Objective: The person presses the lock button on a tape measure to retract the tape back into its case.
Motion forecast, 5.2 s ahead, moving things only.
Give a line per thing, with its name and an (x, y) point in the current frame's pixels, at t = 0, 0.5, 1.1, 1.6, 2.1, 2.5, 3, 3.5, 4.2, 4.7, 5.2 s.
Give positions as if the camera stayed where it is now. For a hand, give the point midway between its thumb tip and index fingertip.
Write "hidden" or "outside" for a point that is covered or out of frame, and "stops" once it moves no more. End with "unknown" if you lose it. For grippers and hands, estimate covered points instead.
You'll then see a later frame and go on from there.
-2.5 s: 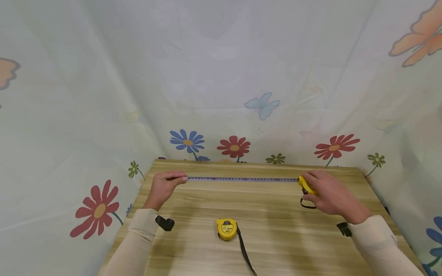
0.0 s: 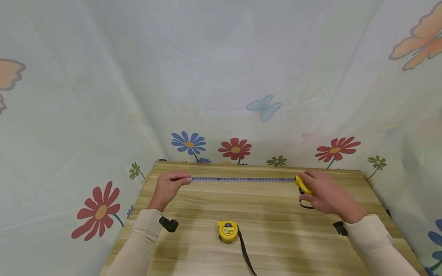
yellow tape measure: (303, 185) (301, 184) (301, 183) (300, 183) (298, 183) (296, 183) (296, 182) (294, 182) (293, 181) stops
right hand: (292, 185) (290, 184) (289, 184) (288, 184) (286, 183) (285, 183) (285, 183) (283, 182) stops

